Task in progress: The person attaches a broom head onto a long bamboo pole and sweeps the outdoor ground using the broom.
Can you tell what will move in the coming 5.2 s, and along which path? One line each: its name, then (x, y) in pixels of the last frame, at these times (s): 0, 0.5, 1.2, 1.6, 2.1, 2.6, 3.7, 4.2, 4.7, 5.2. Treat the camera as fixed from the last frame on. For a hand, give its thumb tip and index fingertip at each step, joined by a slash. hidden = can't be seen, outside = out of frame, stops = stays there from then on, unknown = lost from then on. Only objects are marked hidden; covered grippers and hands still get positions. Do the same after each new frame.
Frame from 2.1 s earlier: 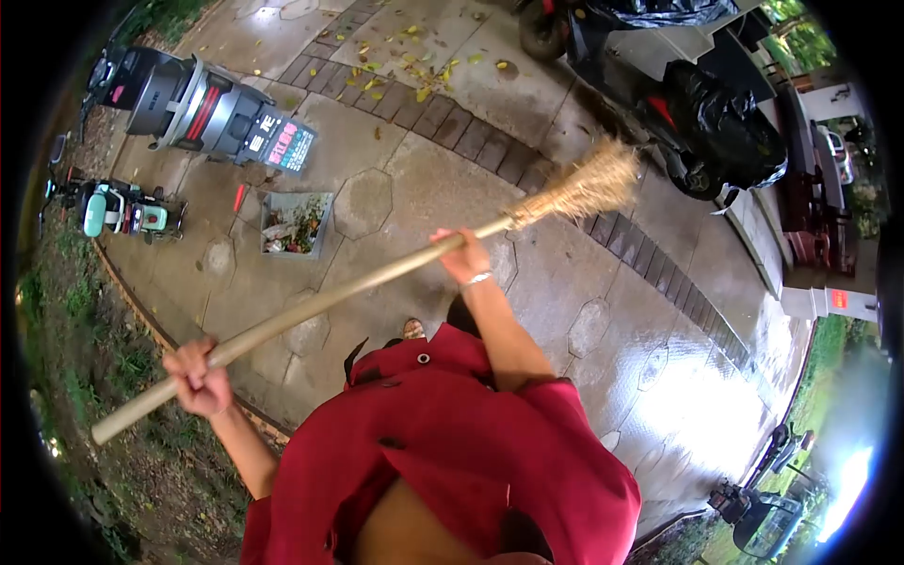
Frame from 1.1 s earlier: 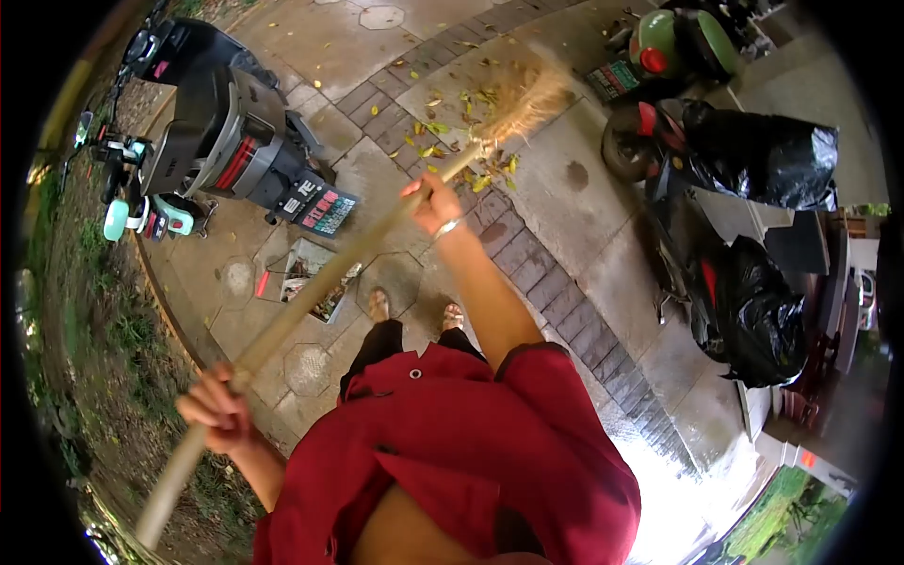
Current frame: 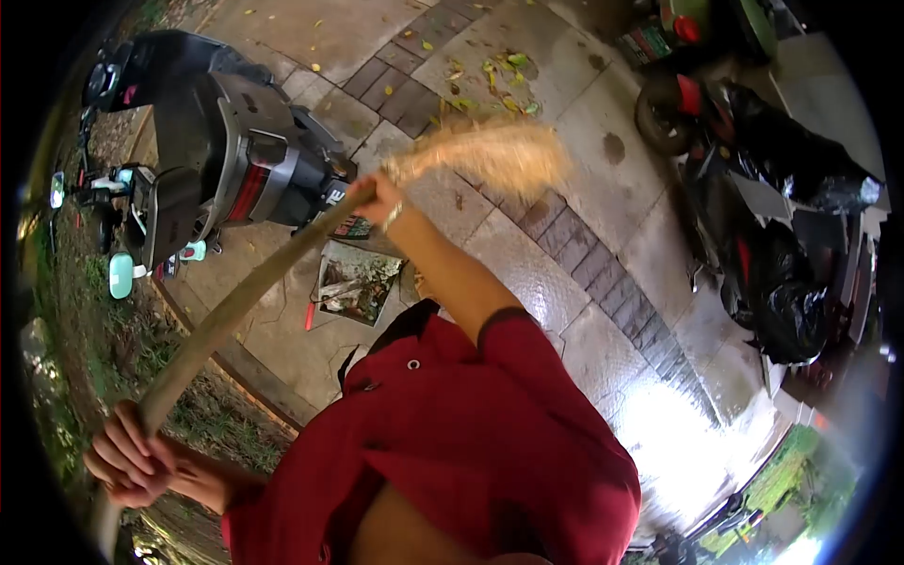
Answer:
straw broom with bamboo handle: (336, 216) (236, 226) outside outside outside outside hidden hidden hidden hidden
right hand: (366, 174)/(372, 181) (266, 196)/(262, 202) outside (468, 4)/(456, 11) outside outside outside unknown

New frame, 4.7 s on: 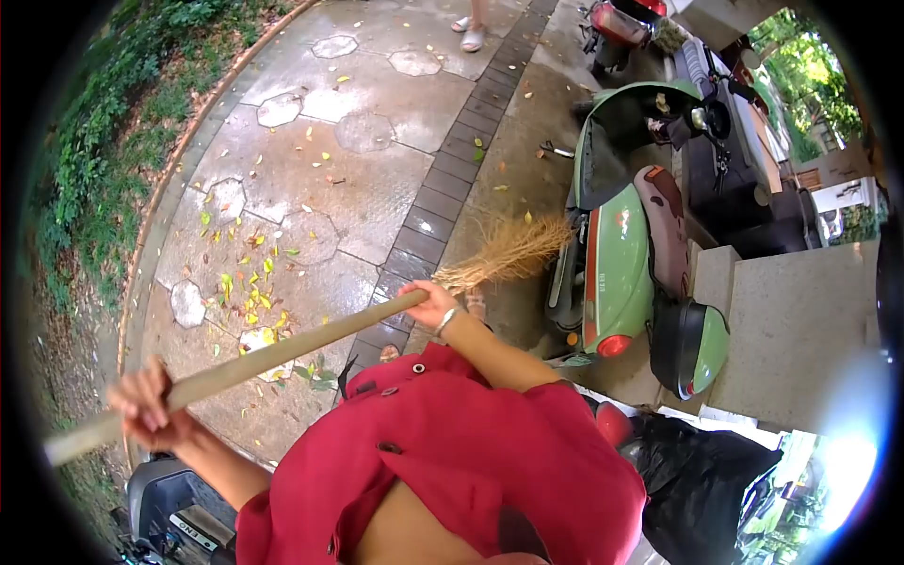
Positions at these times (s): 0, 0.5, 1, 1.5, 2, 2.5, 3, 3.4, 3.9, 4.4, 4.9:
straw broom with bamboo handle: (384, 309) (515, 224) (538, 173) (538, 147) (560, 58) (538, 91) (558, 93) (561, 115) (561, 157) (553, 174) (562, 167)
left hand: (126, 425)/(133, 419) (506, 263)/(432, 260) (704, 282)/(683, 262) (702, 216)/(682, 212) (673, 99)/(659, 95) (595, 14)/(590, 38) (627, 97)/(610, 106) (647, 97)/(636, 106) (667, 149)/(655, 146) (648, 163)/(631, 153) (654, 174)/(628, 158)
right hand: (414, 282)/(411, 286) (480, 237)/(475, 241) (488, 189)/(491, 193) (491, 165)/(496, 168) (515, 75)/(519, 79) (496, 120)/(494, 123) (527, 113)/(530, 116) (524, 131)/(524, 134) (536, 151)/(535, 162) (528, 161)/(528, 167) (536, 160)/(535, 168)

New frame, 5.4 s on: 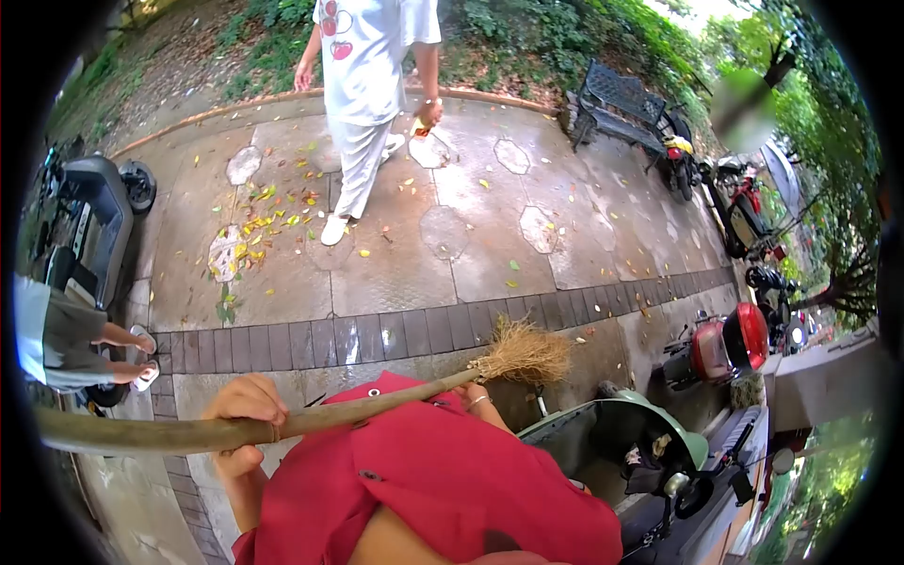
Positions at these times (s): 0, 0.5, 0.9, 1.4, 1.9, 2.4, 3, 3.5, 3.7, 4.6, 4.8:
straw broom with bamboo handle: (421, 391) (351, 355) (310, 369) (342, 426) (223, 461) (205, 424) (287, 374) (174, 445) (142, 464) (52, 383) (50, 379)
left hand: (261, 462)/(268, 416) (255, 441)/(263, 396) (228, 495)/(229, 463) outside unknown
right hand: (461, 380)/(456, 383) (399, 313)/(393, 320) (378, 310)/(376, 316) (394, 306)/(397, 309) (233, 389)/(235, 395) (225, 399)/(231, 399) (374, 260)/(376, 263) (251, 347)/(252, 347) (212, 388)/(213, 385) (79, 422)/(79, 419) (63, 399)/(64, 396)

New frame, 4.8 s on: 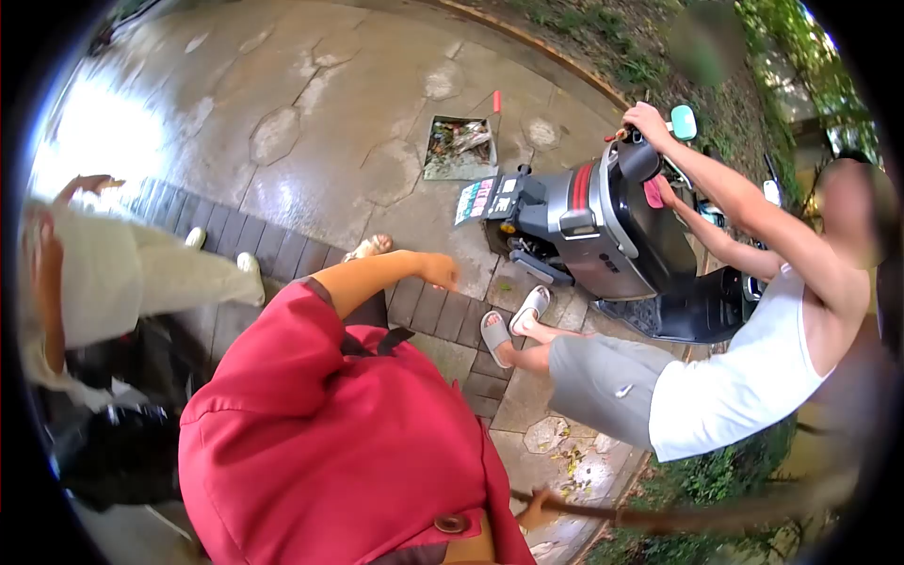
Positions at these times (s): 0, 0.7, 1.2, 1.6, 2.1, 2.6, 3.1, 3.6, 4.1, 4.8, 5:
straw broom with bamboo handle: (579, 510) (538, 136) (460, 516) outside outside outside outside outside outside outside outside
metal dustpan with red grip: (460, 148) (460, 148) (454, 144) (396, 169) (395, 288) (437, 405) (471, 460) (489, 511) (489, 519) (490, 527) (488, 527)
left hand: (455, 293)/(449, 287) (495, 99)/(511, 93) (447, 100)/(445, 98) (436, 125)/(439, 118) (411, 282)/(408, 277) (469, 459)/(464, 457) (502, 523)/(501, 522) (521, 561)/(521, 561) (513, 560)/(515, 560) outside outside
right hand: (546, 490)/(547, 494) (633, 85)/(632, 85) (470, 559)/outside outside outside outside outside outside outside outside outside

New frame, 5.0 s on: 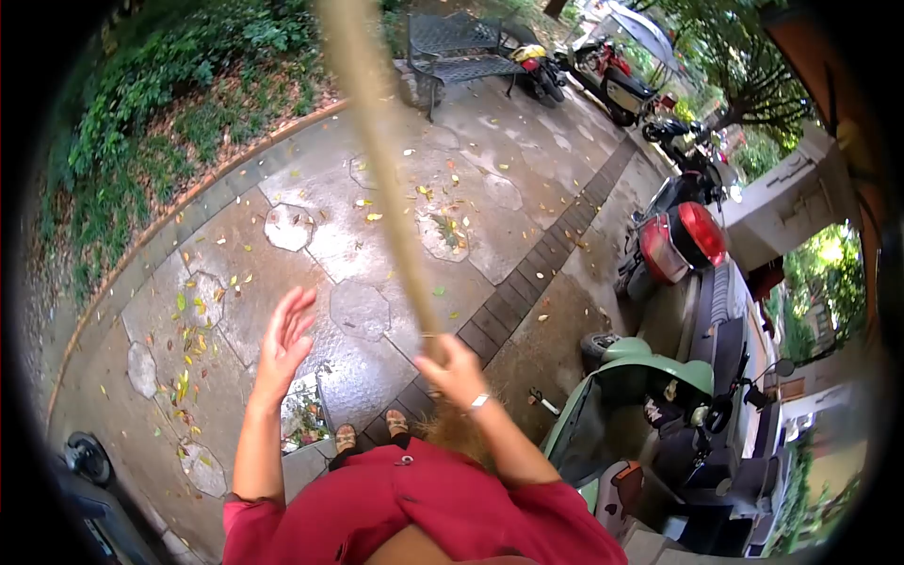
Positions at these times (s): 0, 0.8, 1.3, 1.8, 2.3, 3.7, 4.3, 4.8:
straw broom with bamboo handle: (424, 314) (328, 397) (263, 370) (433, 346) (473, 208) (527, 133) (592, 189) (583, 130)
left hand: (312, 338)/(297, 290) (123, 418)/(125, 409) unknown
right hand: (418, 360)/(430, 343) (368, 371)/(352, 374) (299, 329)/(282, 339) (477, 356)/(462, 351) (431, 222)/(421, 227) (497, 127)/(495, 129) (575, 221)/(575, 224) (561, 137)/(561, 139)

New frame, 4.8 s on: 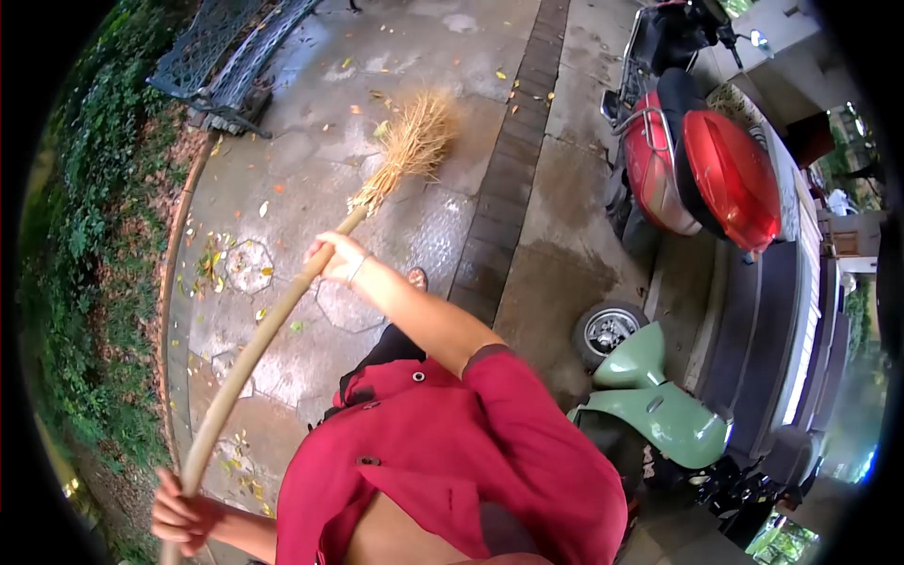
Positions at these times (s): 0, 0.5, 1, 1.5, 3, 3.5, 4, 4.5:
straw broom with bamboo handle: (308, 274) (453, 127) outside outside outside outside outside outside
left hand: (183, 547)/(182, 535) (330, 79)/(331, 93) outside outside outside outside outside outside
right hand: (319, 236)/(320, 242) (490, 145)/(493, 148) outside (530, 12)/(532, 13) outside outside outside outside

